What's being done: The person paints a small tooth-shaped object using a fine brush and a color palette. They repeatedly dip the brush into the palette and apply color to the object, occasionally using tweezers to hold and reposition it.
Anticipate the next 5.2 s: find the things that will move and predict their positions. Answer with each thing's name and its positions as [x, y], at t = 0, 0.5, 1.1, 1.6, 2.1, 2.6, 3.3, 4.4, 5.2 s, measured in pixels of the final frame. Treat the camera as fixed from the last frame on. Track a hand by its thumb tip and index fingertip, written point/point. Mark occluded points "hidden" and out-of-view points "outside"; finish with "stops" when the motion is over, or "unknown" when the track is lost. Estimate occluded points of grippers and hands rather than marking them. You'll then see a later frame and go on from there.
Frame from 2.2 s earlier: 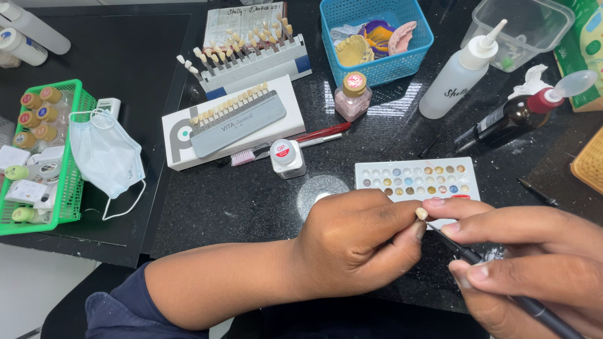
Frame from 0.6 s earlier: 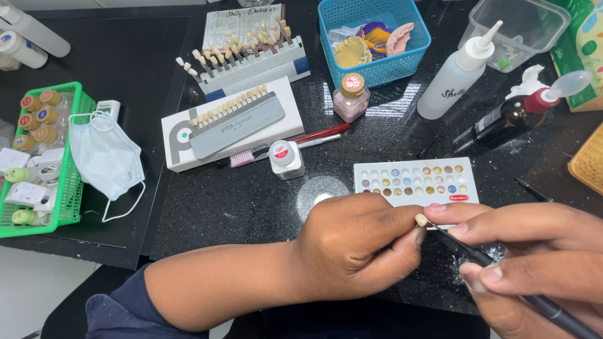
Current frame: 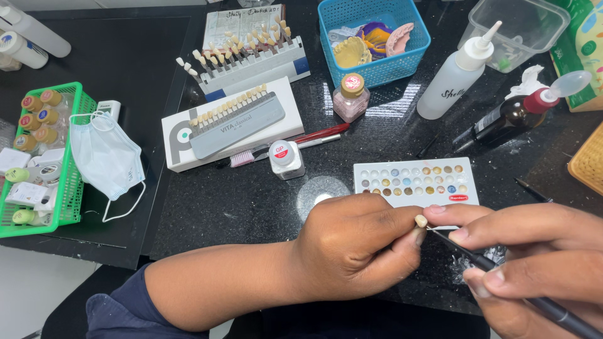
small ivory tooth crown: [421, 220] [418, 215] [418, 209] [418, 204] [418, 208] [419, 210] [392, 161] [400, 168] [421, 181]
fine black paintbrush: [516, 287] [507, 289] [505, 291] [518, 278] [513, 282] [517, 281] [557, 156] [550, 151] [539, 241]
metal tweezers: hidden hidden [416, 218] [419, 216] [418, 220] [419, 223] [389, 211] [392, 214] [415, 202]
left hand: [416, 238]/[422, 218] [415, 235]/[423, 217] [416, 231]/[423, 215] [417, 233]/[431, 216] [417, 235]/[428, 220] [417, 237]/[427, 225] [392, 189]/[418, 194] [398, 196]/[423, 203] [411, 213]/[440, 216]
right hand: [466, 275]/[491, 268] [460, 273]/[485, 265] [457, 271]/[477, 268] [464, 256]/[492, 254] [462, 261]/[487, 253] [465, 267]/[489, 256] [492, 177]/[499, 172] [477, 173]/[488, 170] [499, 233]/[546, 227]

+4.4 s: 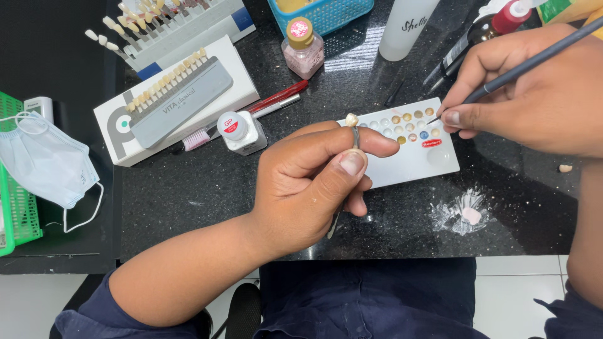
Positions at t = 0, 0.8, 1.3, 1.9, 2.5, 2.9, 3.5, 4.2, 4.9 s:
small ivory tooth crown: [351, 120] [378, 130] [395, 148] [397, 151] [387, 142] [386, 147] [386, 152] [386, 161] [389, 167]
fine black paintbrush: [516, 72] [510, 174] [510, 192] [513, 193] [507, 213] [498, 226] [501, 226] [505, 210] [514, 211]
metal tweezers: [351, 174] [375, 155] [380, 164] [381, 168] [355, 204] [356, 207] [352, 211] [344, 212] [344, 217]
left hand: [353, 152]/[383, 155] [371, 168]/[404, 166] [369, 174]/[399, 171] [369, 177]/[396, 174] [355, 166]/[385, 190] [355, 168]/[384, 196] [355, 169]/[382, 201] [354, 176]/[373, 214] [357, 178]/[381, 211]
right hand: [443, 111]/[454, 106] [467, 173]/[516, 157] [456, 182]/[493, 175] [461, 183]/[496, 177] [437, 194]/[470, 188] [429, 203]/[461, 194] [432, 206]/[470, 197] [452, 203]/[492, 185] [457, 202]/[497, 186]

